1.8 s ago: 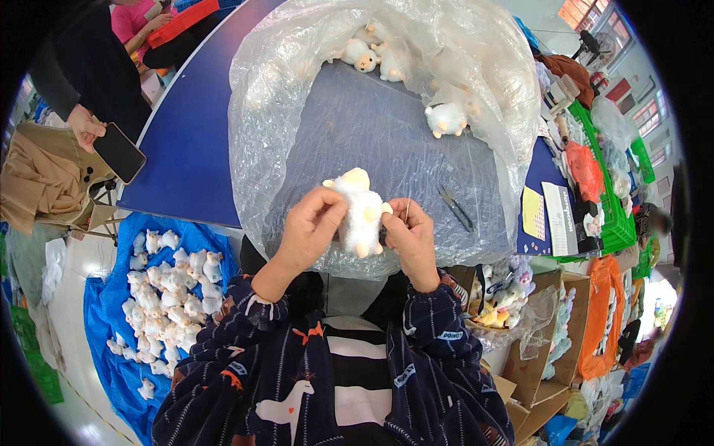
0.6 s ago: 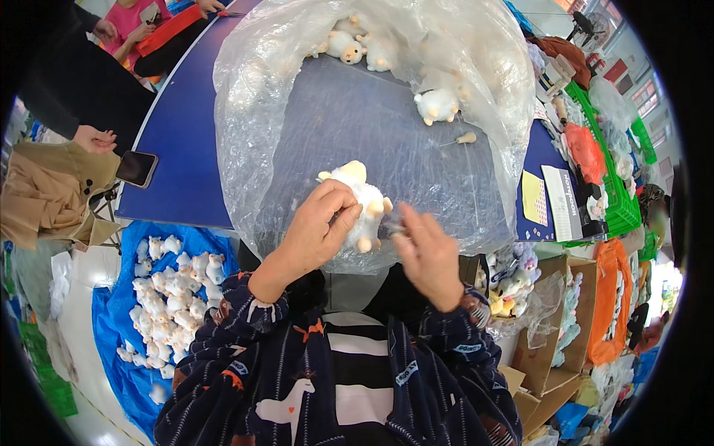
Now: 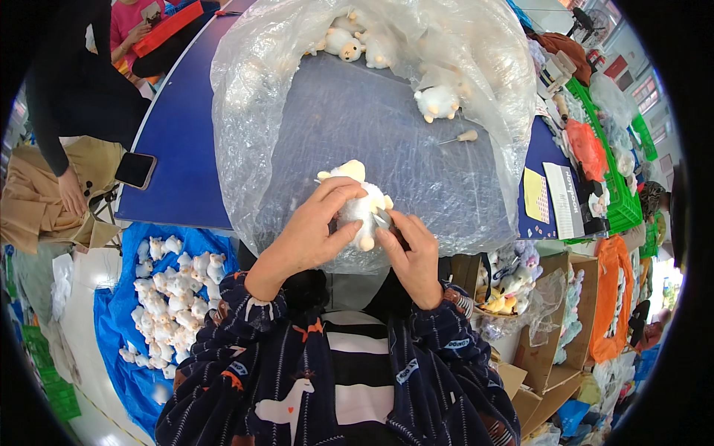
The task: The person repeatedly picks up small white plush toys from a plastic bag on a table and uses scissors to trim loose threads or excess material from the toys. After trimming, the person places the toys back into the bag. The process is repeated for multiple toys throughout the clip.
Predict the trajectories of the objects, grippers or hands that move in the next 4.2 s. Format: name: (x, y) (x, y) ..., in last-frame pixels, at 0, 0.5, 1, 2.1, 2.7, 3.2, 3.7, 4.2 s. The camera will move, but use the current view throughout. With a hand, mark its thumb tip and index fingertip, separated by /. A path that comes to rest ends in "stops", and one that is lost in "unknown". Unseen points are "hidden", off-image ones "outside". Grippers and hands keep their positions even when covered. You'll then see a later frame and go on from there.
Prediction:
black thread snips: (386, 224) (382, 224) (378, 229) (378, 223) (387, 226) (372, 226) stops
left hand: (357, 225)/(361, 196) (351, 223)/(356, 196) (350, 223)/(356, 195) (347, 222)/(353, 195) (349, 224)/(353, 195) (352, 223)/(353, 202) (347, 221)/(346, 212) (346, 225)/(346, 221)
right hand: (379, 234)/(387, 213) (374, 235)/(386, 214) (365, 234)/(378, 212) (370, 230)/(383, 210) (380, 237)/(389, 215) (370, 237)/(378, 216) stops

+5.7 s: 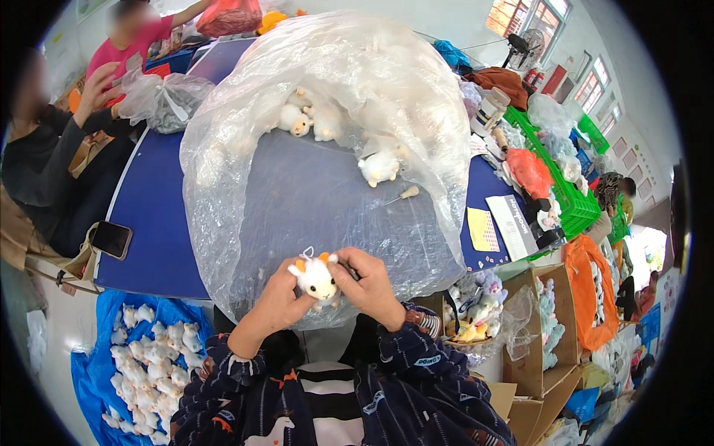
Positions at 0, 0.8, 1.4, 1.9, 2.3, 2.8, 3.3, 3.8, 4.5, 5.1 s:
white plush goat toy: (379, 168) (367, 178) (318, 256) (325, 287) (304, 267) (302, 264) (300, 257) (287, 258) (292, 261) (292, 270)
black thread snips: (350, 271) (372, 188) (325, 322) (368, 261) (325, 312) (341, 266) (337, 283) (339, 255) (349, 263) (347, 279)
left hand: (317, 293)/(315, 266) (257, 280)/(271, 259) (320, 282)/(307, 240) (325, 300)/(322, 272) (302, 263)/(305, 251) (296, 274)/(293, 261) (297, 293)/(296, 278) (266, 277)/(269, 270) (294, 277)/(281, 252) (294, 279)/(278, 258)
right hand: (331, 267)/(331, 259) (366, 194)/(373, 193) (322, 315)/(317, 306) (345, 264)/(339, 263) (326, 310)/(320, 292) (321, 273)/(322, 260) (319, 290)/(322, 278) (320, 262)/(324, 245) (329, 265)/(330, 255) (325, 271)/(324, 257)

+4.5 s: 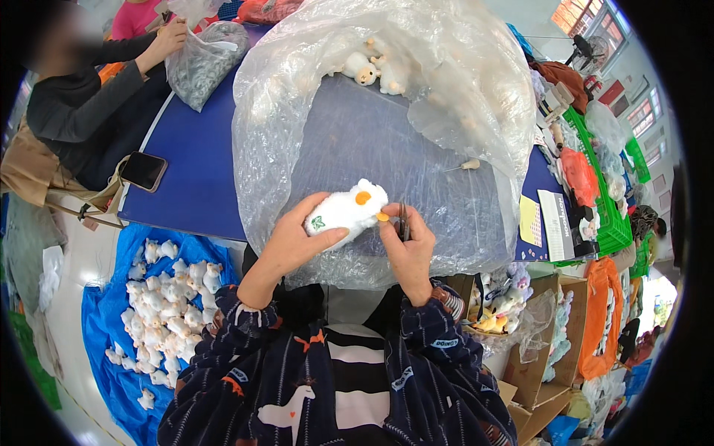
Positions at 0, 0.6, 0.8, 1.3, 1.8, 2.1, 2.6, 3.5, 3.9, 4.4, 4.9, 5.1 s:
white plush goat toy: (346, 212) (345, 221) (340, 206) (330, 210) hidden hidden hidden hidden hidden hidden hidden hidden
black thread snips: (404, 224) (402, 242) (378, 271) (381, 225) (454, 144) (481, 111) (508, 77) (509, 121) (474, 234) (514, 226) (543, 219) (552, 217)
large clear plastic bag of toys: (384, 128) (384, 128) (384, 128) (384, 128) (392, 114) (397, 110) (406, 100) (424, 119) (441, 145) (465, 134) (447, 132) (437, 135)
left hand: (343, 230)/(331, 201) (343, 231)/(328, 207) (338, 211)/(323, 195) (324, 225)/(310, 197) (262, 232)/(300, 207) (362, 145)/(354, 113) (319, 45)/(310, 45) (281, 87)/(278, 80) (265, 151)/(265, 138) (365, 48)/(367, 20) (364, 53)/(358, 27) (355, 106)/(355, 65)
right hand: (383, 223)/(386, 212) (380, 228)/(383, 213) (358, 262)/(353, 248) (359, 223)/(366, 207) (464, 131)/(466, 134) (514, 88)/(524, 73) (496, 79)/(518, 66) (497, 120)/(512, 108) (486, 240)/(484, 224) (522, 200)/(525, 183) (539, 182)/(540, 175) (546, 213)/(546, 213)

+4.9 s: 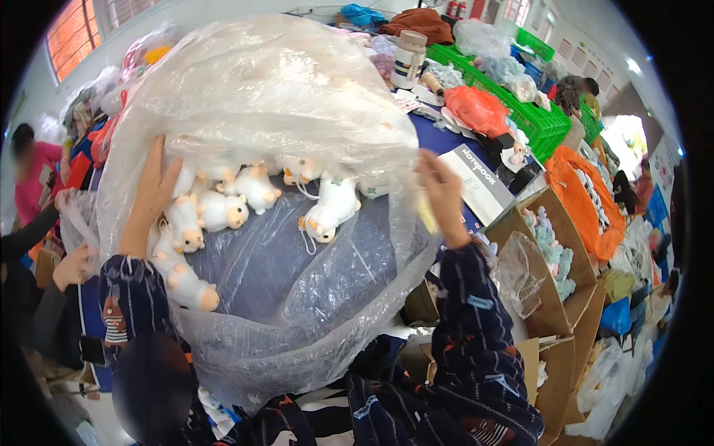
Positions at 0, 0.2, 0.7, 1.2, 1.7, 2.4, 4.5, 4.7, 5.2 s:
white plush goat toy: (185, 283) (185, 283) (190, 288) (242, 294) (253, 325) (263, 331) (264, 296) stops
black thread snips: (455, 190) (466, 178) (509, 158) (288, 305) (294, 307) (290, 302) (300, 310) (296, 315) (271, 323)
large clear plastic bag of toys: (268, 201) (245, 222) (205, 275) stops
left hand: (176, 161)/(162, 136) (185, 226)/(167, 185) (187, 306)/(171, 267) (259, 311)/(219, 285) (270, 347)/(249, 311) (278, 340)/(253, 319) (265, 331)/(260, 321) (262, 326)/(258, 323) (257, 324)/(255, 323)
right hand: (422, 163)/(421, 152) (457, 180)/(459, 178) (495, 154)/(489, 150) (264, 319)/(264, 291) (266, 318)/(263, 297) (269, 314)/(267, 308) (283, 323)/(281, 313) (294, 324)/(289, 304) (287, 329)/(277, 313)

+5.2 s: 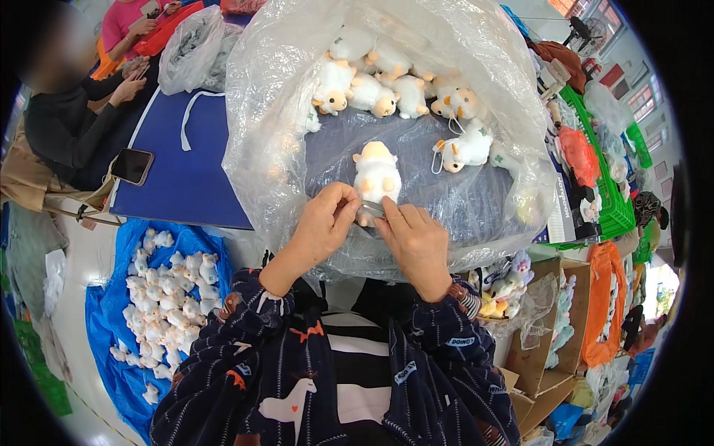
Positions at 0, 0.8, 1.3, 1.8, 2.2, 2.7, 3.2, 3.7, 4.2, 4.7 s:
white plush goat toy: (376, 181) (378, 178) (379, 176) (380, 176) (376, 175) (359, 185) (347, 210) (299, 205) hidden hidden
white plush goat toy: (464, 149) (464, 149) (464, 149) (464, 149) (464, 149) (464, 149) (464, 149) (468, 148) (460, 147) (375, 194)
black thread snips: (374, 209) (393, 204) (401, 202) (390, 195) (386, 219) (404, 240) (400, 209) (477, 173) (472, 151) (441, 208)
left hand: (355, 205)/(352, 203) (367, 197)/(363, 194) (378, 195)/(379, 188) (374, 198)/(371, 198) (344, 194)/(351, 205) (362, 195)/(366, 174) (360, 232)/(351, 202) (284, 210)/(286, 186) (343, 222)/(357, 196) (379, 227)/(368, 180)
right hand: (383, 223)/(388, 202) (395, 217)/(403, 197) (403, 217)/(413, 198) (395, 208)/(403, 190) (377, 220)/(387, 203) (398, 222)/(392, 224) (377, 203)/(375, 196) (464, 165)/(473, 162) (462, 164)/(477, 141) (412, 213)/(420, 185)

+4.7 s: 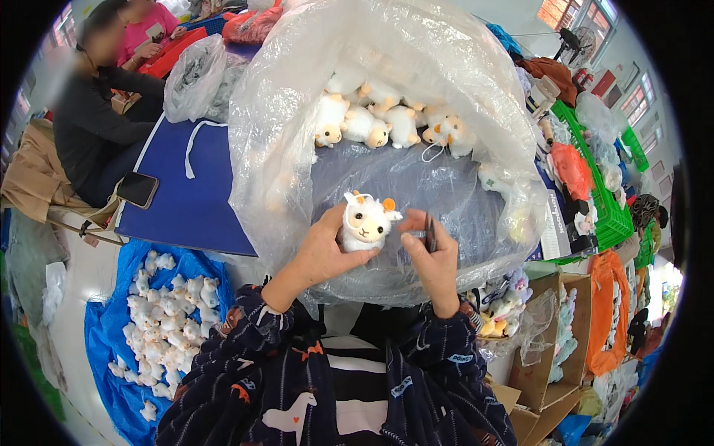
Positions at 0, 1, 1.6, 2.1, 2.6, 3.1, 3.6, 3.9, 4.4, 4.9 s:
white plush goat toy: (367, 222) (367, 229) (360, 220) (346, 209) (344, 210) (346, 212) (347, 213) (323, 216) hidden hidden
black thread snips: (430, 233) (399, 208) (437, 227) (424, 241) (401, 249) (399, 248) (377, 235) (396, 256) (452, 217) (487, 189)
left hand: (371, 252)/(361, 208) (370, 239)/(368, 213) (360, 224)/(362, 207) (331, 196)/(349, 194) (331, 194)/(346, 192) (336, 193)/(348, 193) (341, 196)/(350, 195) (298, 200)/(316, 189) (288, 227)/(307, 208) (331, 233)/(342, 221)
right hand: (402, 238)/(409, 211) (374, 219)/(372, 200) (409, 232)/(405, 237) (392, 249)/(394, 231) (383, 240)/(388, 225) (384, 254)/(389, 229) (376, 246)/(382, 224) (381, 252)/(388, 243) (488, 185)/(495, 164) (487, 197)/(497, 177)

